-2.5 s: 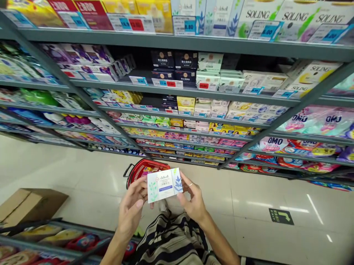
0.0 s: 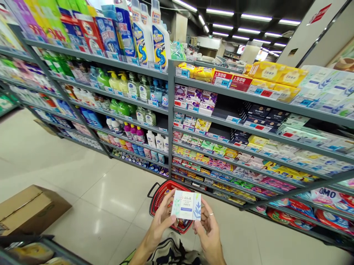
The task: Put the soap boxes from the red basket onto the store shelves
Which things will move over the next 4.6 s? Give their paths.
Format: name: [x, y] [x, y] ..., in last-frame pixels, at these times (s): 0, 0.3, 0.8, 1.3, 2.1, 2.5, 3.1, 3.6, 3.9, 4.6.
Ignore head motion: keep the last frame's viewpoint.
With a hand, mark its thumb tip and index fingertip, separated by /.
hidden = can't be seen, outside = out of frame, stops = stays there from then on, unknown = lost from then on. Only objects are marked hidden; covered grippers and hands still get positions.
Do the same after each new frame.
white soap box with blue and green leaf print: [186, 205] [185, 205] [189, 205] [192, 207] [193, 210] [194, 211] [197, 214] [195, 212] [199, 212] [250, 227]
left hand: [174, 213]/[173, 189] [172, 212]/[173, 189] [178, 209]/[178, 190] [183, 211]/[181, 190] [182, 217]/[181, 193] [183, 223]/[181, 196] [185, 219]/[186, 199] [185, 219]/[182, 197] [190, 216]/[187, 194] [244, 236]/[230, 209]
right hand: [196, 218]/[201, 199] [197, 216]/[199, 199] [201, 220]/[202, 200] [200, 224]/[207, 201] [201, 225]/[206, 201] [205, 225]/[210, 201] [204, 230]/[209, 206] [204, 226]/[208, 202] [205, 230]/[213, 205] [269, 246]/[258, 218]

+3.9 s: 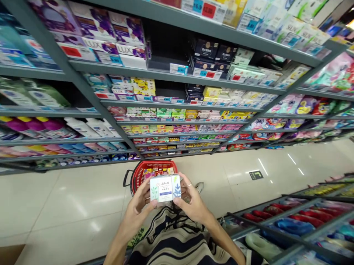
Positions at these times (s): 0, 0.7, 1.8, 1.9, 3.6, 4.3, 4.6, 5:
white soap box with blue and green leaf print: [165, 188] [213, 176] [247, 170] [244, 169] [270, 144] [266, 143] [267, 139] [269, 138]
left hand: [155, 198]/[149, 176] [208, 185]/[195, 168] [251, 172]/[243, 170] [248, 171]/[240, 168] [279, 144]/[262, 145] [268, 142]/[257, 143] [274, 142]/[260, 140] [276, 142]/[260, 140]
right hand: [174, 201]/[178, 174] [227, 183]/[218, 164] [256, 171]/[247, 160] [252, 172]/[245, 160] [312, 162]/[311, 165] [277, 140]/[266, 137] [277, 138]/[266, 135] [280, 137]/[267, 135]

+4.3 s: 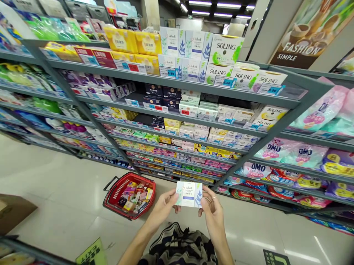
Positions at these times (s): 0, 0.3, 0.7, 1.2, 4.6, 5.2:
white soap box with blue and green leaf print: [189, 194] [191, 189] [193, 189] [192, 190] [215, 200] [203, 157]
left hand: [180, 193]/[186, 192] [182, 196]/[186, 188] [185, 196]/[188, 188] [184, 195]/[186, 187] [206, 210]/[208, 193] [195, 171]/[195, 150]
right hand: [203, 197]/[203, 186] [204, 193]/[203, 184] [208, 193]/[205, 184] [207, 192]/[204, 184] [238, 215]/[232, 201] [226, 169]/[222, 156]

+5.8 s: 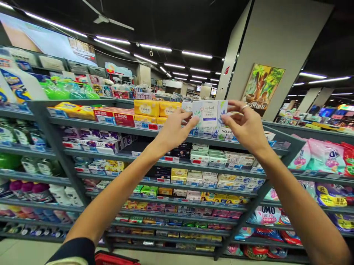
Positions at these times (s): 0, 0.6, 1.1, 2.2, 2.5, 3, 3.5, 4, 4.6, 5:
left hand: [199, 120]/[199, 120] [202, 115]/[201, 106] [202, 116]/[202, 110] [203, 114]/[202, 109] [205, 107]/[207, 105] [177, 131]/[178, 129] [178, 128]/[179, 128] [179, 126]/[178, 129] [197, 114]/[198, 106] [208, 110]/[214, 108]
right hand: [221, 118]/[224, 100] [220, 112]/[218, 104] [219, 115]/[216, 108] [222, 114]/[220, 105] [223, 113]/[219, 106] [202, 139]/[200, 135] [194, 129]/[193, 130] [195, 129]/[194, 129] [223, 111]/[223, 104] [217, 112]/[212, 108]

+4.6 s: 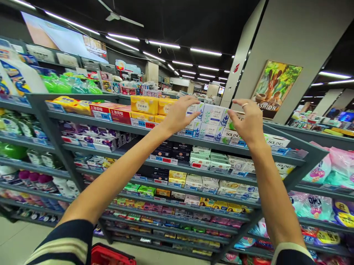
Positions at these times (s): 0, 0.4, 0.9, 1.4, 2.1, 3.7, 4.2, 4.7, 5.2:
left hand: [198, 114]/[200, 105] [211, 111]/[218, 108] [210, 111]/[218, 108] [210, 114]/[219, 108] [210, 115]/[220, 108] outside outside outside outside
right hand: [228, 113]/[228, 104] [222, 114]/[216, 109] [224, 116]/[219, 108] stops

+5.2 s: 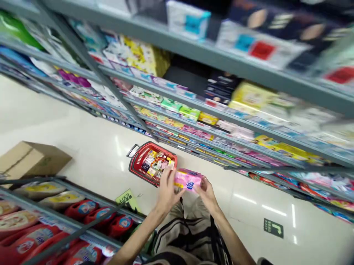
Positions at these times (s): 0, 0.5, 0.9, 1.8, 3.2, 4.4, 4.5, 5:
pink soap pack with blue logo and yellow label: [188, 180] [278, 259] outside [259, 264] [276, 201] [240, 169] [242, 167] [243, 163]
left hand: [183, 184]/[176, 168] outside/[280, 263] unknown
right hand: [192, 184]/[194, 177] outside unknown

